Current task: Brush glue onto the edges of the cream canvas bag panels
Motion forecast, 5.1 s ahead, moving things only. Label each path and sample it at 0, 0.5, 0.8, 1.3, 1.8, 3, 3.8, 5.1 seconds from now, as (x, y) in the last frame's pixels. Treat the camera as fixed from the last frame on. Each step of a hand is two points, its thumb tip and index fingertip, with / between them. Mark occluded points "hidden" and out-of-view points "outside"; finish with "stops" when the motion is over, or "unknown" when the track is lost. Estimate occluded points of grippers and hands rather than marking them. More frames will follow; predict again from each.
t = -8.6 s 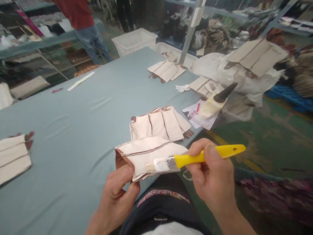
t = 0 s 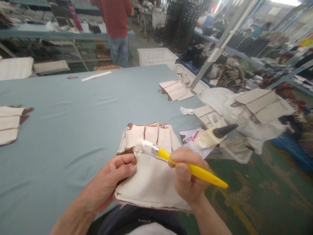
yellow-handled glue brush: (179, 163) (183, 143) (173, 138) (166, 166) (151, 168) (163, 147) hidden (176, 197)
cream canvas bag with brown lining: (152, 181) (150, 169) (147, 164) (127, 177) (132, 167) (138, 165) (146, 181) (150, 172)
left hand: (143, 169)/(140, 176) (126, 157)/(139, 164) (134, 179)/(133, 190) (125, 180)/(118, 195) (126, 176)/(125, 188) (126, 167)/(129, 181) (137, 169)/(141, 171) (140, 176)/(135, 189)
right hand: (175, 163)/(168, 162) (178, 139)/(172, 139) (169, 133)/(165, 133) (171, 157)/(160, 167) (156, 155)/(149, 166) (168, 134)/(161, 146) unknown

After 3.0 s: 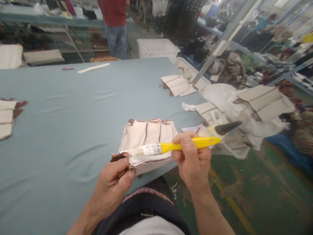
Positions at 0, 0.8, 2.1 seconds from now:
yellow-handled glue brush: (176, 146) hidden (196, 201)
cream canvas bag with brown lining: (146, 163) (156, 181) (159, 171)
left hand: (134, 166)/(137, 181) (147, 169)/(149, 170) (148, 175)/(144, 188)

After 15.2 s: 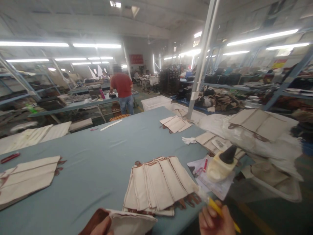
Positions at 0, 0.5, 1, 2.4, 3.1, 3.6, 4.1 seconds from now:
yellow-handled glue brush: (216, 208) (178, 224) outside outside outside outside outside
cream canvas bag with brown lining: hidden outside (114, 231) (110, 219) (119, 216) (123, 215) (127, 214)
right hand: (224, 206)/(214, 209) (182, 211)/(177, 216) (136, 232)/outside (135, 220)/outside outside unknown

